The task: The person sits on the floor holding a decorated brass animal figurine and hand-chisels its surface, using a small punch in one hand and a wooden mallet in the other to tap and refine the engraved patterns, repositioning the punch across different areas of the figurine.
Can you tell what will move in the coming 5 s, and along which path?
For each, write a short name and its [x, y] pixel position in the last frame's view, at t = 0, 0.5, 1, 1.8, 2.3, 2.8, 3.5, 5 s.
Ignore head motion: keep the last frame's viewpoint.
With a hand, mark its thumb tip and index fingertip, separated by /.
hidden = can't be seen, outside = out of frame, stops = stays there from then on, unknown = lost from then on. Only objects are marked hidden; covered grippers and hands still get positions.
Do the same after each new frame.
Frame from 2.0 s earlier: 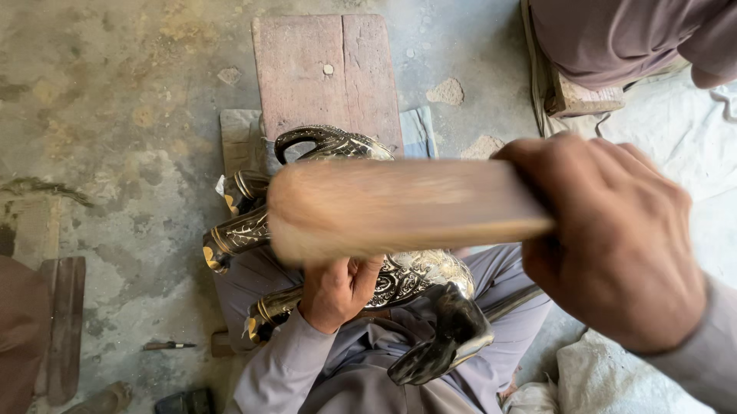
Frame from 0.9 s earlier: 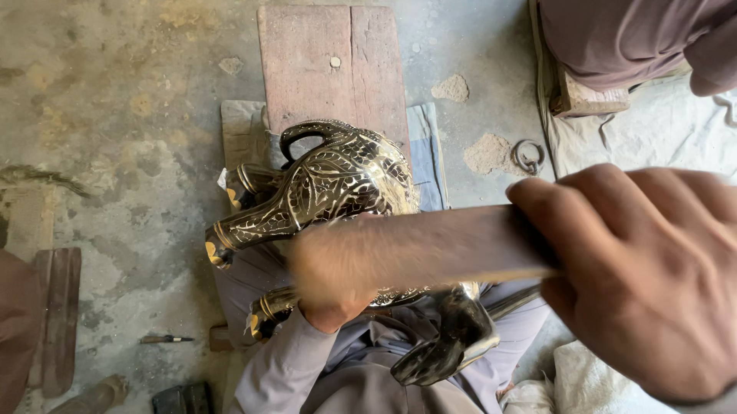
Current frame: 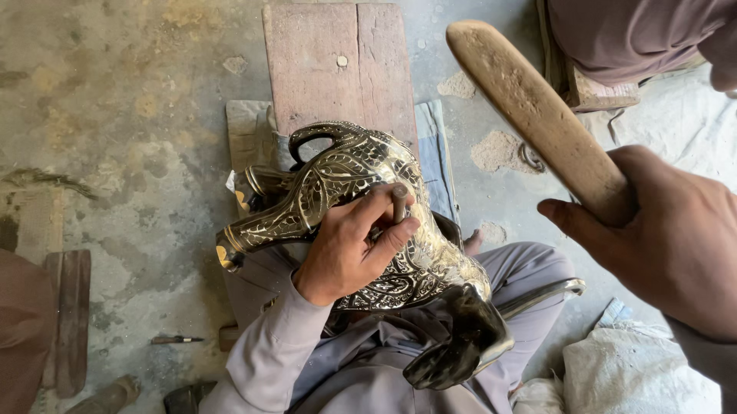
flat wooden mallet: [558, 138] [449, 166] [492, 179] [463, 107] [500, 185] [481, 225] [462, 245] [565, 210]
small metal engraving punch: [398, 210] [394, 215] [380, 208] [384, 213] hidden hidden hidden [369, 213]
left hand: [415, 222]/[409, 200] [410, 232]/[398, 220] [403, 215]/[391, 215] [405, 227]/[391, 214] [392, 231]/[384, 221] [374, 252]/[368, 251] [385, 252]/[381, 225] [394, 217]/[380, 200]
right hand: [566, 221]/[612, 195] [507, 192]/[512, 149] [557, 197]/[573, 177] [524, 172]/[537, 127] [530, 171]/[522, 152] [502, 190]/[499, 173] [539, 239]/[532, 205] [581, 253]/[606, 188]

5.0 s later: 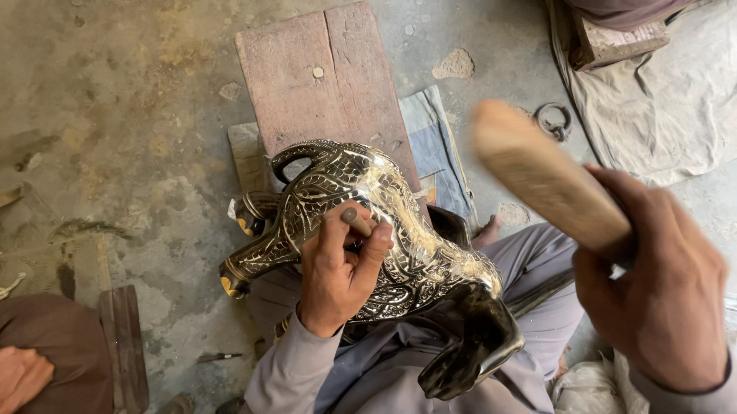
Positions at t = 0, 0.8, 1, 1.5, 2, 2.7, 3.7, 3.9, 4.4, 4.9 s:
flat wooden mallet: [564, 193] [492, 166] [486, 128] [497, 168] [506, 154] [498, 123] [605, 63] [507, 135] [553, 124] [514, 54]
small metal engraving punch: [360, 225] [370, 220] [371, 218] [378, 226] [379, 219] [378, 217] [381, 196] [381, 205] [367, 196] [382, 182]
left hand: [385, 225]/[370, 210] [389, 224]/[375, 221] [392, 225]/[376, 220] [398, 228]/[384, 219] [397, 228]/[387, 206] [395, 229]/[386, 202] [396, 208]/[390, 188] [399, 213]/[388, 195] [388, 206]/[371, 191] [401, 194]/[383, 171]
right hand: [590, 236]/[604, 164] [581, 174]/[510, 115] [593, 157]/[532, 80] [585, 155]/[527, 98] [590, 159]/[541, 93] [583, 169]/[563, 96] [587, 138]/[601, 48] [579, 134]/[533, 70] [604, 153]/[590, 89] [562, 107]/[548, 39]

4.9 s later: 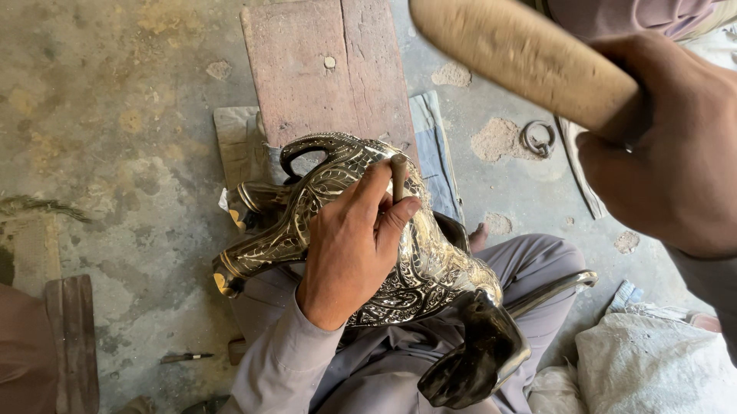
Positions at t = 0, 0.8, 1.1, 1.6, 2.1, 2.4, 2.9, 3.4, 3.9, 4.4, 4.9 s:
flat wooden mallet: [553, 69] [534, 116] [519, 98] [480, 123] [488, 153] [479, 155] [557, 200] [548, 253] [588, 249] [580, 190] [469, 99]
small metal engraving punch: [398, 184] [400, 189] [392, 192] [376, 204] [375, 223] [373, 221] [437, 203] [453, 222] [379, 192] [373, 193] [371, 190]
left hand: [419, 198]/[400, 172] [423, 204]/[400, 184] [415, 206]/[393, 202] [404, 213]/[377, 219] [398, 219]/[382, 213] [403, 223]/[380, 230] [447, 232]/[444, 201] [440, 238]/[454, 213] [399, 210]/[389, 161] [394, 199]/[381, 186] [393, 197]/[377, 198]
right hand: [591, 127]/[591, 59] [565, 113]/[539, 89] [570, 105]/[540, 72] [552, 105]/[522, 68] [553, 140]/[521, 97] [562, 162]/[545, 108] [595, 226]/[579, 192] [572, 282]/[570, 241] [570, 287]/[597, 253] [611, 229]/[619, 177] [544, 116]/[518, 67]

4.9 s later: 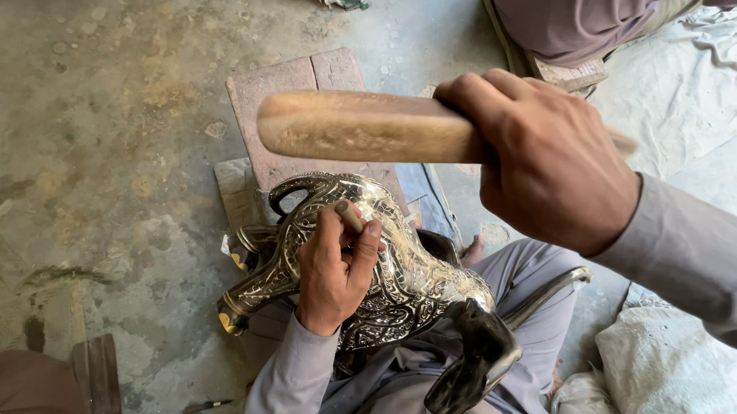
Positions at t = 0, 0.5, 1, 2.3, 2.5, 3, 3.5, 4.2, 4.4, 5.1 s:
flat wooden mallet: [420, 130] [459, 154] [445, 120] [470, 147] [477, 88] [556, 188] [549, 212] [499, 161] [499, 170] [495, 167]
small metal engraving punch: [355, 220] [361, 227] [359, 223] [367, 218] [370, 212] [274, 252] [391, 213] [381, 209] stops
left hand: [374, 223]/[361, 227] [378, 228]/[368, 210] [378, 229]/[367, 215] [385, 220]/[374, 218] [386, 221]/[378, 198] [294, 252]/[282, 238] [400, 233]/[392, 186] [388, 230]/[381, 190] stops
right hand: [488, 134]/[454, 98] [499, 131]/[474, 111] [511, 142]/[491, 102] [540, 145]/[496, 97] [526, 145]/[498, 80] [534, 238]/[555, 228] [539, 258]/[549, 219] [529, 194]/[520, 156] [531, 195]/[526, 154] [531, 202]/[525, 167]

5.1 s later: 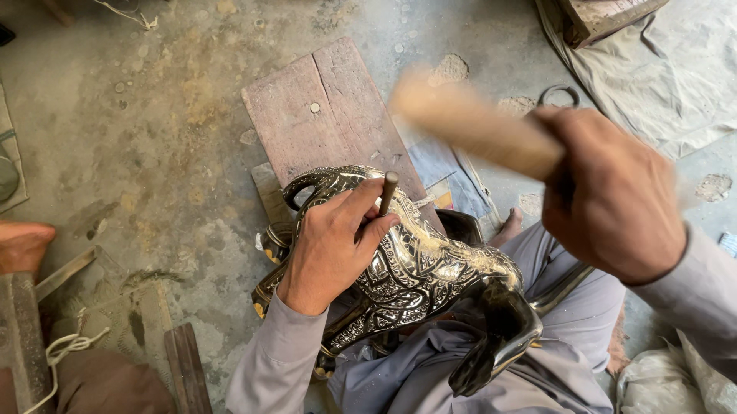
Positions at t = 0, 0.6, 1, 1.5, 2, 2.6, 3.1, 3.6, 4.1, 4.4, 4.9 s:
flat wooden mallet: [501, 136] [514, 165] [523, 147] [512, 223] [472, 217] [514, 108] [326, 194] [263, 245] [270, 245] [289, 247] [399, 179]
small metal engraving punch: [386, 197] [390, 198] [359, 212] [257, 296] [284, 301] [329, 254] [343, 255] [350, 258] [356, 255] [366, 269] hidden
left hand: [396, 217]/[384, 180] [396, 218]/[391, 177] [381, 221]/[364, 200] [285, 293]/[263, 286] [310, 301]/[291, 292] [345, 253]/[333, 247] [353, 245]/[345, 248] [361, 250]/[356, 250] [367, 249]/[365, 249] [372, 254]/[360, 255] [380, 251]/[370, 249]
right hand: [547, 168]/[533, 130] [565, 180]/[549, 143] [569, 176]/[552, 140] [437, 231]/[426, 220] [462, 215]/[466, 192] [595, 115]/[559, 81] [382, 169]/[309, 145] [253, 225]/[267, 205] [263, 230]/[277, 209] [295, 209]/[277, 203] [466, 144]/[380, 116]

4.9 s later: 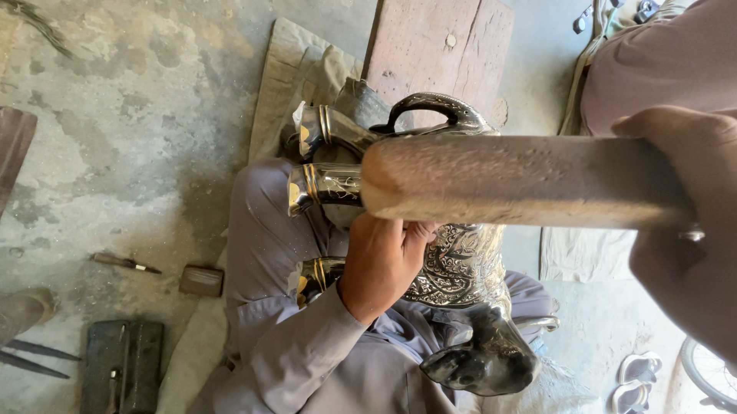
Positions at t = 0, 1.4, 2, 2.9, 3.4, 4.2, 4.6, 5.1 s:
flat wooden mallet: [553, 182] [525, 202] [580, 290] [562, 189] [543, 222] [641, 170] [638, 174] [579, 205]
small metal engraving punch: hidden [385, 228] [399, 190] [425, 171] [503, 174] stops
left hand: [438, 218]/[427, 208] [397, 215]/[374, 207] [420, 208]/[403, 184] [445, 186]/[429, 161] [508, 199]/[520, 152] [504, 196]/[504, 160] [500, 195]/[505, 157] [501, 196]/[512, 158]
right hand: [660, 208]/[629, 128] [602, 222]/[586, 168] [544, 323]/[560, 308] [592, 227]/[599, 171] [558, 237]/[560, 198] [609, 234]/[651, 187] [614, 230]/[654, 185] [621, 243]/[621, 210]

